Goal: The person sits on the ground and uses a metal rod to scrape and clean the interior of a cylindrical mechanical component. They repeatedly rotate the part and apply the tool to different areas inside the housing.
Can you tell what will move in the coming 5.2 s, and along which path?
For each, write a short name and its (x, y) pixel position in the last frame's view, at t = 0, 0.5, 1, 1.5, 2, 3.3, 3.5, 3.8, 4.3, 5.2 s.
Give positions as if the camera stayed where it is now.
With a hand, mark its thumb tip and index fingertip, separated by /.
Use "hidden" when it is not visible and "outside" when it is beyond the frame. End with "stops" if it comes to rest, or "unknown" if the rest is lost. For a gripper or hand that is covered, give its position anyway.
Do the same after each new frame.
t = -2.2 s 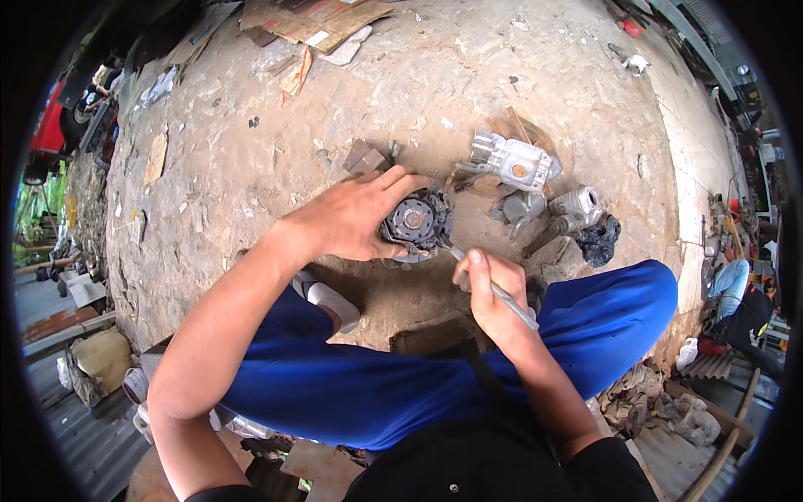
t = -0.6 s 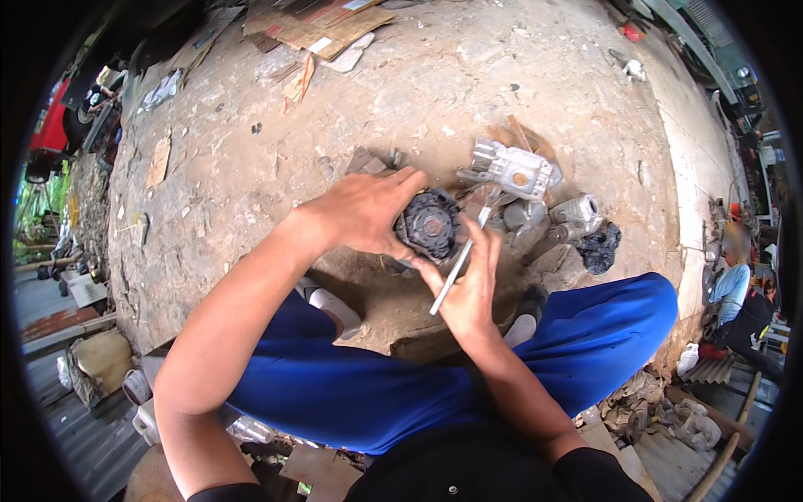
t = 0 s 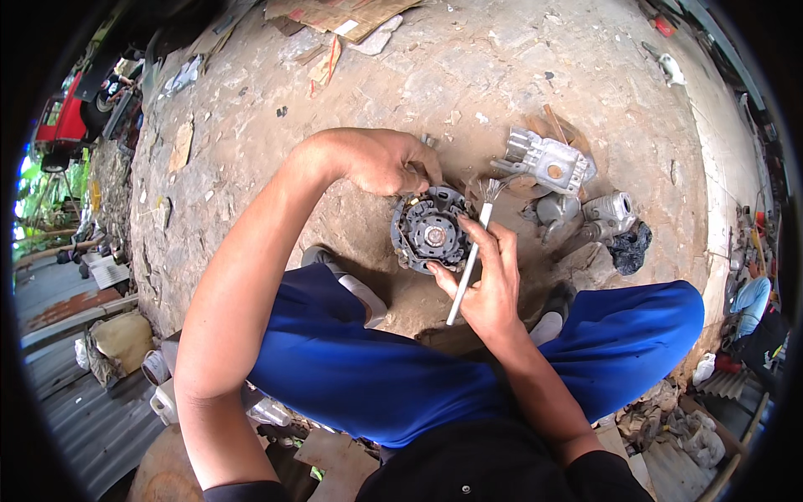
dark cylindrical motor assembly: (433, 232) (442, 232) (442, 232) (447, 224) (469, 214) (449, 200) (455, 204) (461, 196) (466, 196) (453, 208)
metal rod with wire bristle tip: (470, 261) (480, 257) (480, 256) (485, 251) (503, 248) (510, 306) (527, 273) (505, 242) (513, 235) (538, 272)
left hand: (427, 190)/(434, 186) (424, 195)/(429, 191) (428, 191)/(430, 184) (438, 190)/(441, 176) (442, 237)/(483, 182) (422, 213)/(471, 166) (433, 216)/(477, 167) (439, 211)/(479, 158) (446, 212)/(481, 162) (448, 243)/(469, 174)
right hand: (435, 269)/(463, 219) (444, 266)/(472, 216) (444, 266)/(474, 218) (448, 259)/(482, 210) (462, 251)/(500, 201) (500, 275)/(485, 261) (497, 242)/(507, 218) (474, 224)/(489, 210) (488, 219)/(498, 213) (520, 250)/(512, 222)

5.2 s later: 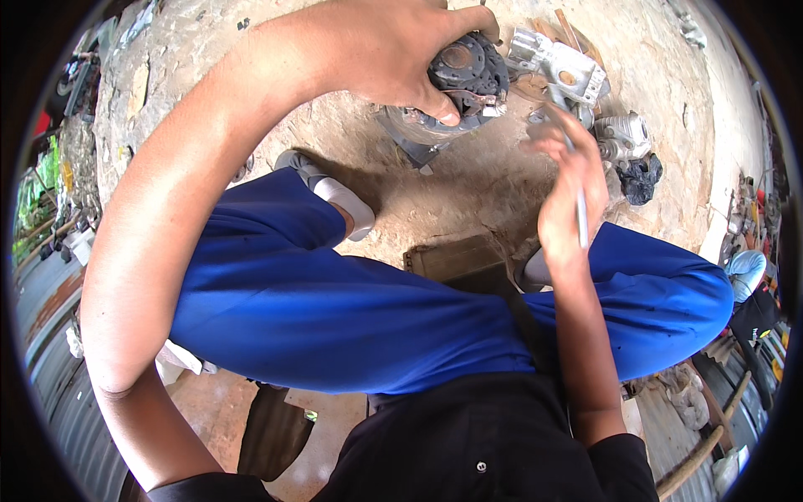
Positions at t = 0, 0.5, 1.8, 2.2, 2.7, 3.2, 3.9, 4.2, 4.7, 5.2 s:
dark cylindrical motor assembly: (463, 80) (466, 73) (474, 79) (477, 86) (483, 91) (471, 94) (491, 87) (473, 87) (464, 98) (466, 94)
metal rod with wire bristle tip: (575, 178) (529, 196) (602, 103) (603, 88) (599, 69) (601, 100) (601, 120) (584, 136) (565, 161) (559, 137)
left hand: (457, 125)/(484, 40) (459, 128)/(471, 30) (456, 122)/(475, 32) (457, 132)/(483, 33) (457, 136)/(486, 34) (448, 139)/(482, 43) (471, 131)/(494, 40) (455, 135)/(479, 39) (448, 144)/(479, 49) (457, 135)/(482, 47)
right hand: (556, 146)/(538, 112) (536, 223)/(498, 165) (593, 44)/(536, 108) (572, 24)/(553, 117) (544, 5)/(554, 108) (537, 48)/(539, 116) (570, 52)/(552, 125) (555, 80)/(540, 135) (533, 111)/(528, 152) (518, 82)/(522, 123)

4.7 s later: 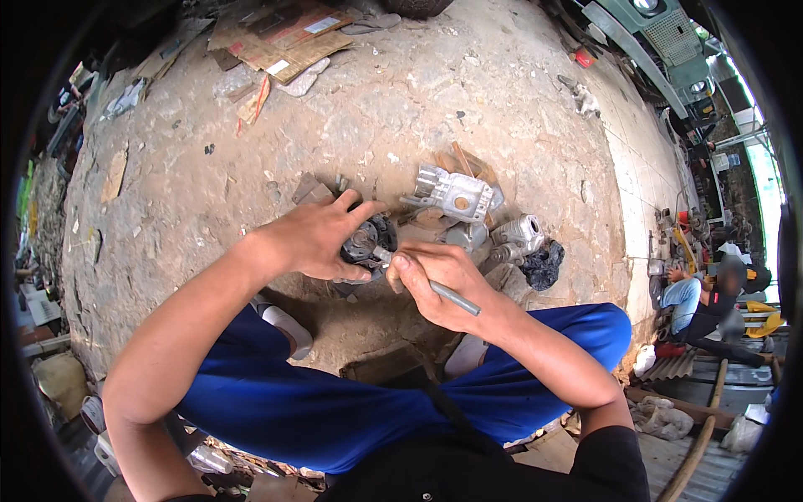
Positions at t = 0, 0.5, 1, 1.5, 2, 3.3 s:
metal rod with wire bristle tip: (424, 281) (416, 268) (425, 248) (425, 269) (408, 293) (413, 270)
right hand: (396, 257)/(403, 279) (385, 242)/(396, 263) (389, 235)/(406, 268) (385, 255)/(396, 275) (369, 274)/(385, 297) (380, 234)/(392, 266)

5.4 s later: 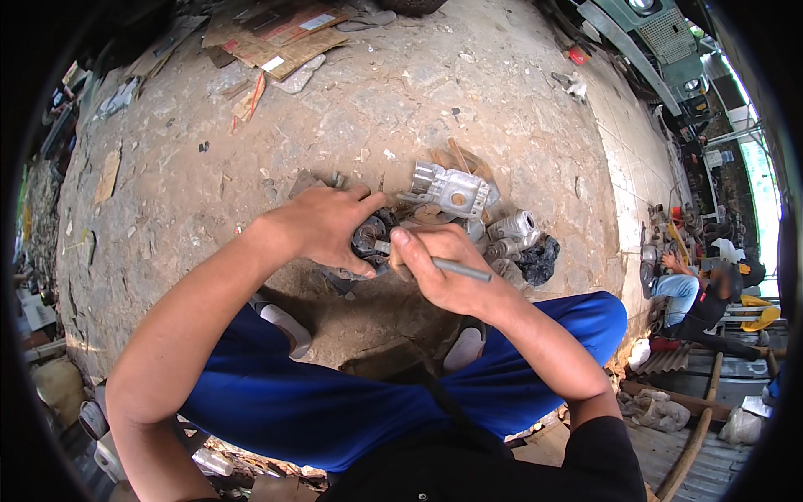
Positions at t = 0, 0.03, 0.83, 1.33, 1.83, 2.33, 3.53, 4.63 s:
metal rod with wire bristle tip: (430, 261) (437, 254) (440, 244) (441, 243) (504, 245) (405, 283) (410, 271) (410, 271)
left hand: (364, 277)/(377, 201) (364, 278)/(378, 202) (361, 272)/(372, 199) (364, 268)/(376, 198) (368, 264)/(383, 201) (368, 261)/(385, 199) (360, 269)/(380, 200) (355, 269)/(373, 199)
right hand: (400, 221)/(407, 262) (404, 218)/(410, 260) (415, 205)/(408, 252) (402, 214)/(405, 252) (492, 209)/(466, 218) (401, 294)/(403, 283) (343, 308)/(344, 301) (404, 297)/(412, 277)

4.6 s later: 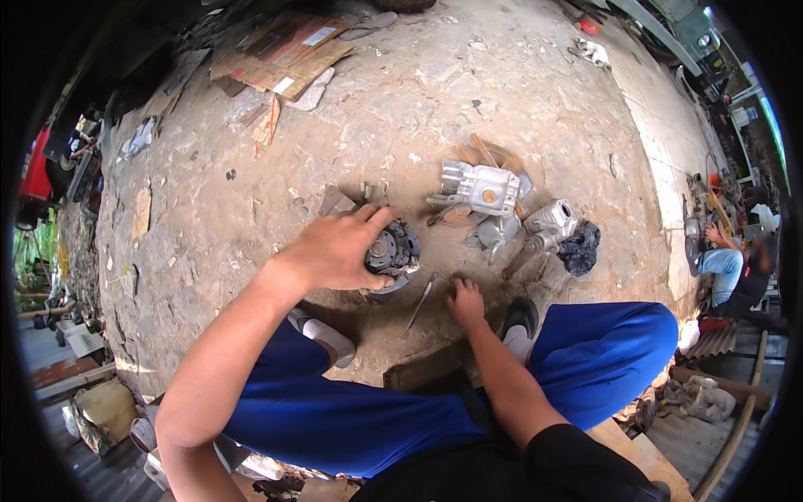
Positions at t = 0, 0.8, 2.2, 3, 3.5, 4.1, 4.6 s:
dark cylindrical motor assembly: (390, 251) (393, 250) (408, 245) (409, 258) (402, 254) stops
metal rod with wire bristle tip: (420, 304) (420, 304) (460, 277) (329, 362) (450, 272) (426, 300) (286, 333)
left hand: (385, 285)/(395, 212) (387, 284)/(398, 211) (404, 282)/(406, 208) (403, 295)/(414, 216) (399, 293)/(409, 215) (394, 292)/(403, 214) (404, 289)/(404, 212)
right hand: (448, 299)/(454, 278) (434, 296)/(432, 289) (471, 270)/(479, 267) (453, 258)/(444, 248) (437, 269)/(430, 253) (423, 289)/(418, 269) (434, 264)/(428, 252)

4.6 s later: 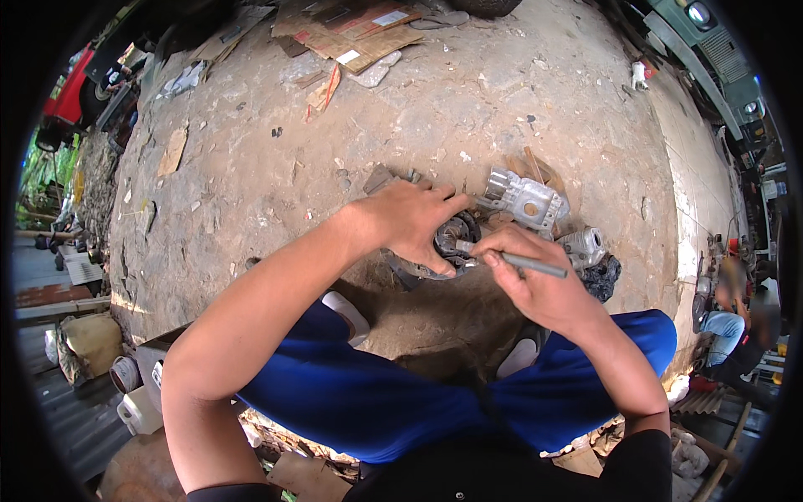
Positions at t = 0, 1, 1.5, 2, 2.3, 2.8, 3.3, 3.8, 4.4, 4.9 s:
metal rod with wire bristle tip: (506, 257) (507, 251) (507, 259) (532, 233) (550, 227) (468, 298) (487, 281) stops
left hand: (447, 277)/(460, 204) (433, 272)/(458, 194) (432, 275)/(456, 195) (437, 276)/(459, 194) (438, 272)/(462, 195) (428, 274)/(459, 198) (431, 273)/(454, 196) (432, 270)/(458, 191) (432, 271)/(459, 194) (439, 270)/(458, 195)
right hand: (492, 256)/(488, 244) (489, 250)/(479, 235) (486, 260)/(480, 246) (512, 234)/(505, 227) (538, 221)/(543, 246) (471, 300)/(477, 294) (487, 300)/(492, 294) (451, 310)/(456, 287) (436, 321)/(437, 297) (470, 298)/(474, 281)

